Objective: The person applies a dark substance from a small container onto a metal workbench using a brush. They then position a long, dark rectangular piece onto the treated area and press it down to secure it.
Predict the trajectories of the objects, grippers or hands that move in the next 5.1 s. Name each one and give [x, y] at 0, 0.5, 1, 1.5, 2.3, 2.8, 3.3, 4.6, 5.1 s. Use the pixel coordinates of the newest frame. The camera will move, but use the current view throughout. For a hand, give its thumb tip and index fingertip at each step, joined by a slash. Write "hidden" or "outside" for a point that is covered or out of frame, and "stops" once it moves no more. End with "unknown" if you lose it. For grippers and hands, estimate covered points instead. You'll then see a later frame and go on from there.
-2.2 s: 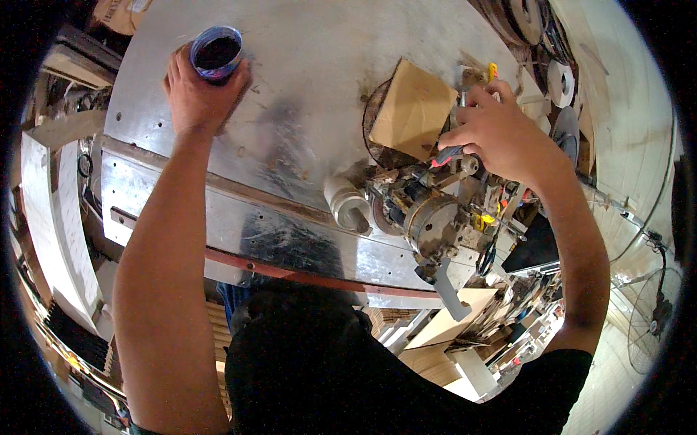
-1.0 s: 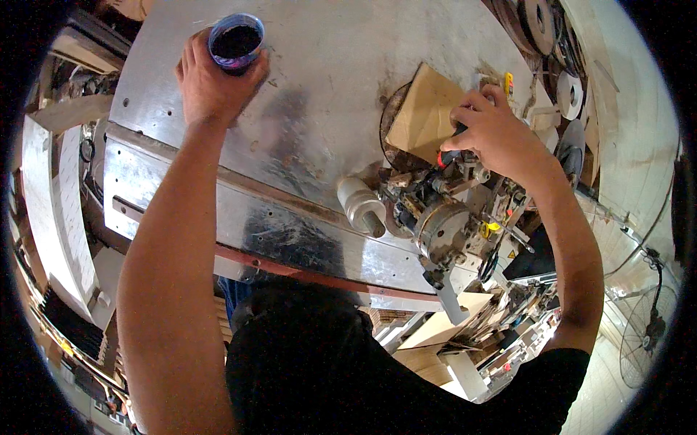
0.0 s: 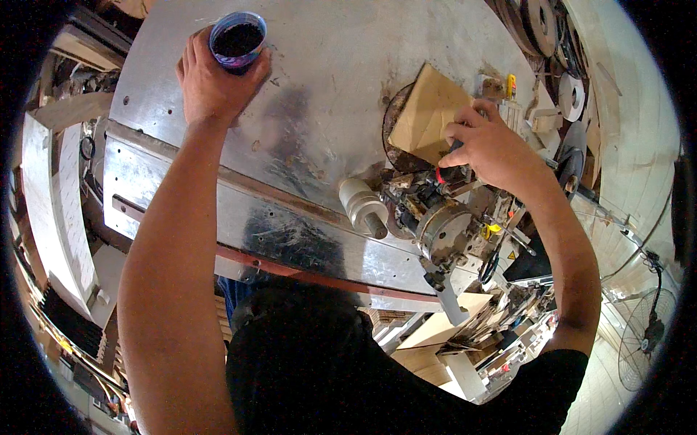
red and black utility knife: [442, 170] [450, 160] [451, 167] [452, 165] [450, 163] [487, 177] [433, 324] [386, 230] [392, 241]
right hand: [470, 162]/[444, 162] [484, 153]/[453, 150] [481, 157]/[455, 156] [483, 154]/[457, 153] [477, 153]/[452, 152] [526, 174]/[502, 165] [439, 340]/[444, 323] [373, 236]/[388, 228] [379, 247]/[401, 243]

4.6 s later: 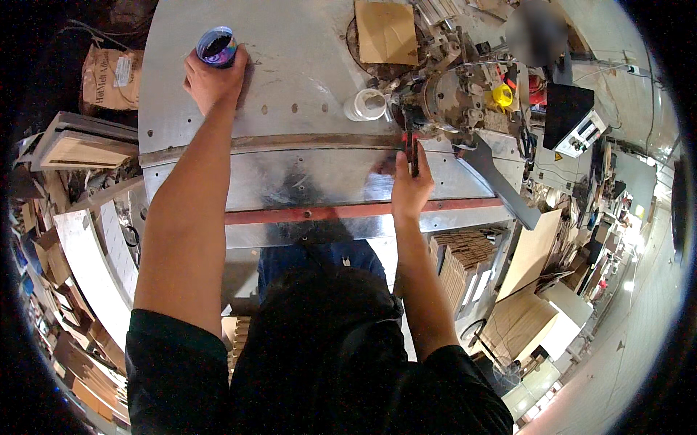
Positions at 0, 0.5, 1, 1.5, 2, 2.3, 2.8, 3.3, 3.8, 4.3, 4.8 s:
red and black utility knife: [411, 145] [417, 147] [412, 153] [405, 149] [407, 148] [407, 147] [409, 146] [416, 147] [418, 147] [426, 178] [441, 178]
right hand: [401, 155]/[412, 144] [410, 157]/[426, 144] [408, 165]/[424, 150] [401, 161]/[404, 152] [404, 161]/[406, 152] [404, 158]/[405, 149] [400, 156]/[411, 146] [409, 156]/[426, 144] [412, 159]/[429, 145] [419, 192]/[434, 178] [430, 195]/[446, 178]

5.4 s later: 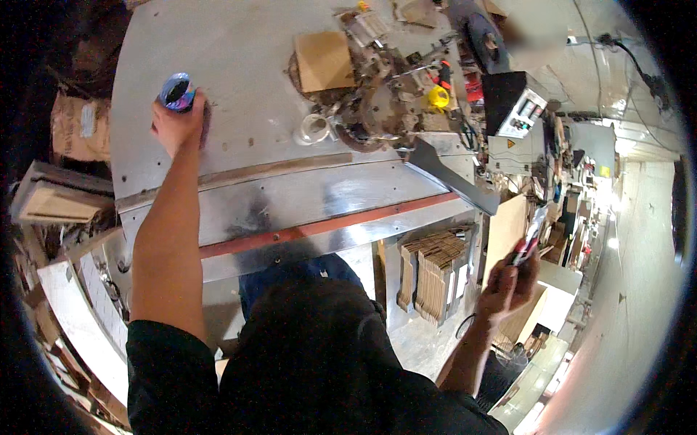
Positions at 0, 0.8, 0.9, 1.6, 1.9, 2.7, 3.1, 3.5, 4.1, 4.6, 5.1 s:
red and black utility knife: [526, 246] [496, 201] [488, 179] [436, 92] [419, 72] [387, 48] [376, 60] [368, 66] [360, 73] [355, 79] [355, 82]
right hand: [510, 265]/[529, 242] [500, 234]/[513, 191] [497, 215]/[506, 173] [460, 103]/[444, 77] [446, 64]/[430, 51] [406, 31]/[392, 30] [391, 41]/[378, 42] [383, 49]/[369, 50] [374, 55]/[357, 59] [367, 59]/[353, 68] [364, 61]/[355, 68]

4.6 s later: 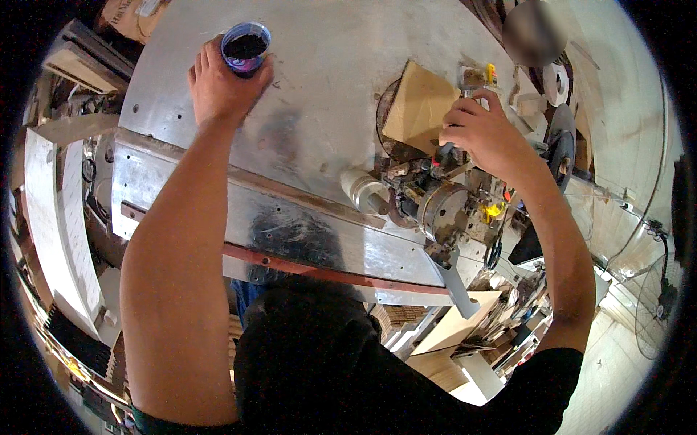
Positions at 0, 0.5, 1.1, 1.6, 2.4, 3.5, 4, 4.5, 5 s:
right hand: [466, 141]/[447, 140] [461, 139]/[447, 140] [462, 139]/[451, 139] [465, 142]/[452, 140] [463, 134]/[453, 130] [461, 137]/[456, 139] [468, 132]/[464, 135] [459, 134]/[456, 136] [457, 142]/[450, 134]

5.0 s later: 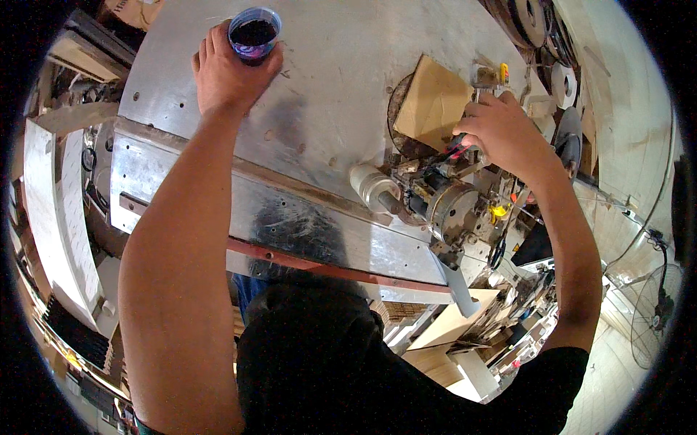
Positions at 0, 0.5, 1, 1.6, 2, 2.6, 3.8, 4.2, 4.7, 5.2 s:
red and black utility knife: [454, 150] [447, 156] [446, 154] [445, 155] [457, 157] [454, 164] [508, 157] [544, 268] [476, 252] [475, 245]
right hand: [469, 141]/[463, 132] [466, 152]/[457, 145] [466, 149]/[457, 143] [461, 147]/[456, 141] [476, 136]/[478, 136] [470, 144]/[477, 144] [538, 151]/[537, 141] [535, 279]/[542, 268] [470, 262]/[480, 248] [474, 250]/[479, 239]

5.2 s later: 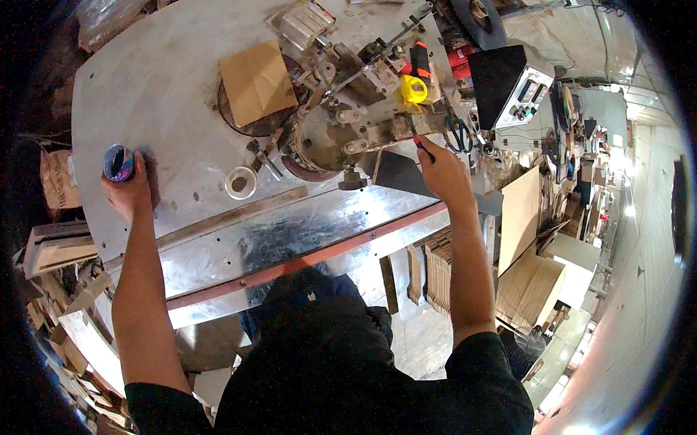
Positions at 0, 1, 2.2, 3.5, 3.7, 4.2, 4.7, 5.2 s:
right hand: [421, 151]/[422, 137] [425, 151]/[426, 126] [420, 156]/[419, 142] [426, 136]/[422, 130] [430, 142]/[426, 133] [425, 152]/[431, 132] [415, 149]/[418, 131] [417, 164]/[420, 146]

